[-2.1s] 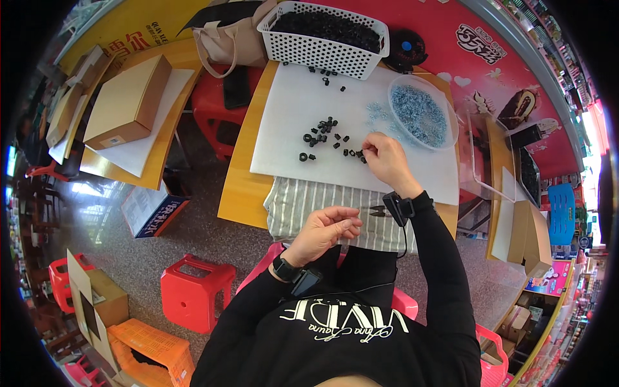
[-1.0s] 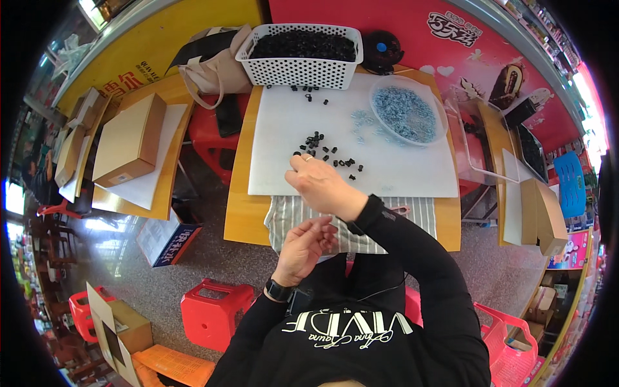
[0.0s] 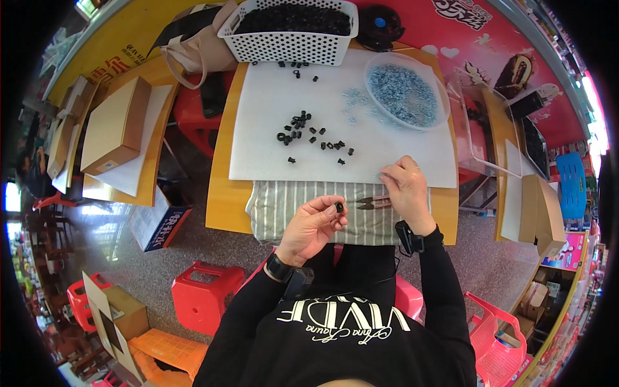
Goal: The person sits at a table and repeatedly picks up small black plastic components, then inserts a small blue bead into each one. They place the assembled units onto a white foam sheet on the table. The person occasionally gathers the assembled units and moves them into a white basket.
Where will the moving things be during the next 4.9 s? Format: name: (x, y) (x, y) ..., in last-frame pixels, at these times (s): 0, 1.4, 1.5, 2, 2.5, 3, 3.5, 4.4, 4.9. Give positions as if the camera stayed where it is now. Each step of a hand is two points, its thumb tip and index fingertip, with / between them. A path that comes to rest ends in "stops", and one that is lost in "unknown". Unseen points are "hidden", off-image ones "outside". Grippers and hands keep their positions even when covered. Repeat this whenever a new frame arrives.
black plastic ring cap: (339, 207) (345, 209) (345, 210) (346, 208) (346, 210) (348, 211) (349, 213) (348, 217) (352, 219)
small black plastic plug: (341, 162) (342, 160) (344, 167) (353, 204) (354, 210) (349, 210) hidden hidden hidden
right hand: (386, 179)/(387, 171) (343, 164)/(344, 157) (343, 162)/(343, 154) (359, 199)/(351, 191) (360, 205)/(358, 202) (356, 206)/(352, 202) (349, 210)/(346, 207) (346, 219)/(348, 218) (352, 218)/(352, 213)

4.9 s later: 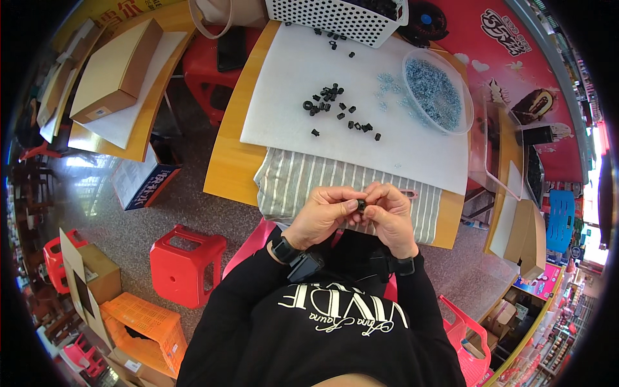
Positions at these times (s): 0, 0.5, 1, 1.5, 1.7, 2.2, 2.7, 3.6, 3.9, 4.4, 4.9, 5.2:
black plastic ring cap: (361, 205) (365, 197) (338, 169) (343, 187) (348, 192) (350, 196) (344, 188) (355, 195) (355, 194) (357, 199) (359, 203) (359, 206)
small black plastic plug: hidden hidden (373, 219) (373, 219) (373, 219) (373, 219) (373, 219) (374, 201) (375, 206) (366, 203) hidden hidden
left hand: (354, 202)/(363, 196) (359, 199)/(365, 189) (331, 171)/(342, 161) (336, 188)/(347, 178) (341, 193)/(352, 183) (344, 199)/(355, 190) (337, 189)/(350, 180) (347, 196)/(359, 189) (347, 193)/(360, 187) (349, 198)/(360, 190) (350, 203)/(361, 193) (351, 208)/(360, 200)
right hand: (368, 205)/(369, 201) (369, 201)/(366, 191) (371, 194)/(371, 188) (359, 197)/(363, 197) (356, 200)/(358, 200) (353, 202)/(358, 202) (384, 202)/(385, 198) (371, 211)/(374, 205) (374, 211)/(376, 206) (365, 210)/(368, 202) (361, 211)/(366, 204) (361, 213)/(368, 209)

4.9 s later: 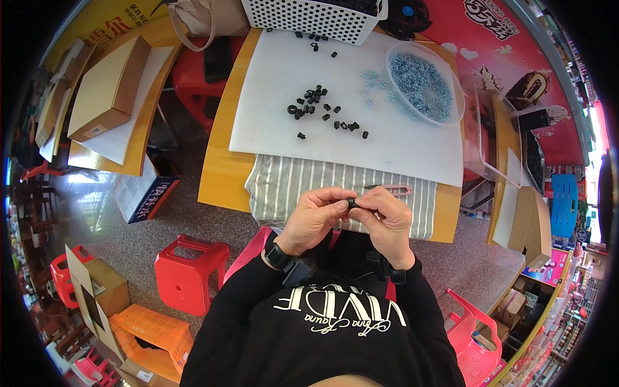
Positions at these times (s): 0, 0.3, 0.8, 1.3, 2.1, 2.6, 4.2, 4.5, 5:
left hand: (341, 204)/(352, 194) (343, 209)/(351, 201) (345, 213)/(352, 206) (345, 211)/(354, 203) (347, 205)/(357, 193) (346, 203)/(358, 187) (344, 206)/(347, 194) (325, 179)/(325, 167) (284, 119)/(287, 106)
right hand: (353, 211)/(357, 204) (353, 213)/(359, 209) (347, 222)/(360, 219) (347, 221)/(359, 216) (361, 203)/(360, 193) (357, 203)/(358, 191) (373, 149)/(376, 146) (387, 166)/(389, 165) (366, 190)/(367, 187)

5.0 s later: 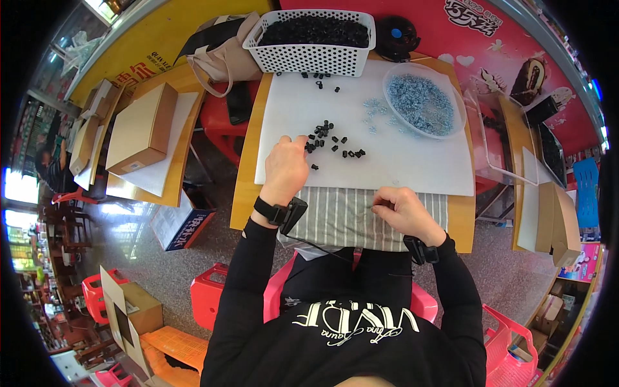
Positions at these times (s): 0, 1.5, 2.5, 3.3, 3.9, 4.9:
left hand: (301, 153)/(303, 141) (355, 219)/(357, 203) (344, 214)/(348, 203) (345, 215)/(350, 204) (347, 217)/(352, 205) (350, 213)/(354, 202)
right hand: (378, 209)/(379, 207) (368, 213)/(369, 210) (374, 221)/(373, 216) (377, 226)/(373, 219) (369, 213)/(368, 210) (364, 218)/(363, 212)

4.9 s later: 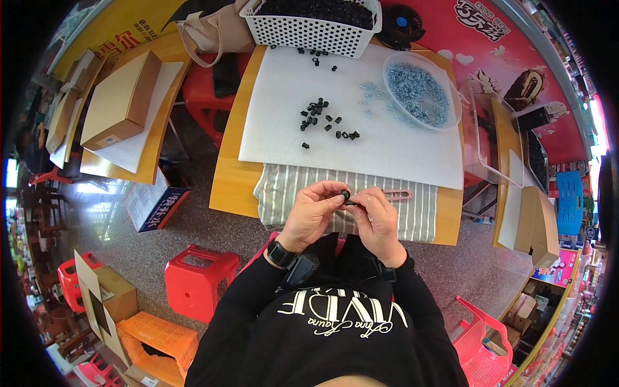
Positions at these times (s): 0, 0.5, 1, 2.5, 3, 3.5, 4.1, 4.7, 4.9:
left hand: (339, 198)/(344, 186) (340, 203)/(344, 191) (339, 204)/(345, 195) (340, 197)/(347, 193) (341, 197)/(345, 195) (342, 199)/(343, 199) (348, 199)/(350, 195) (343, 206)/(350, 202) (342, 205)/(349, 201)
right hand: (354, 204)/(354, 197) (358, 200)/(356, 197) (354, 205)/(357, 204) (354, 204)/(357, 204) (348, 213)/(347, 194) (346, 214)/(345, 197) (353, 207)/(353, 195) (354, 213)/(353, 199) (353, 214)/(352, 201)

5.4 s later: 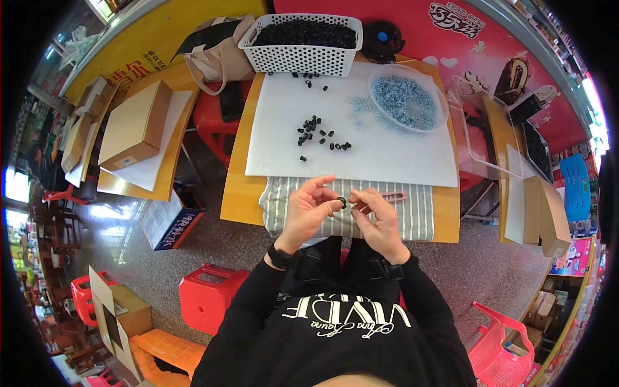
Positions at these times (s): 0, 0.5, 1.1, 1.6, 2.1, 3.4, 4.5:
bunch of small black plastic parts: (317, 133) (317, 133) (317, 133) (311, 135) (318, 140) (341, 141) hidden
left hand: (342, 204)/(338, 180) (331, 203)/(335, 189) (322, 198)/(324, 187) (325, 204)/(327, 193) (325, 206)/(328, 194) (335, 161)/(323, 121) (329, 137)/(322, 132)
right hand: (354, 214)/(351, 195) (420, 179)/(423, 171) (370, 142)/(363, 129) (323, 135)/(316, 127) (340, 92)/(339, 86) (356, 154)/(353, 136) (387, 175)/(384, 168)

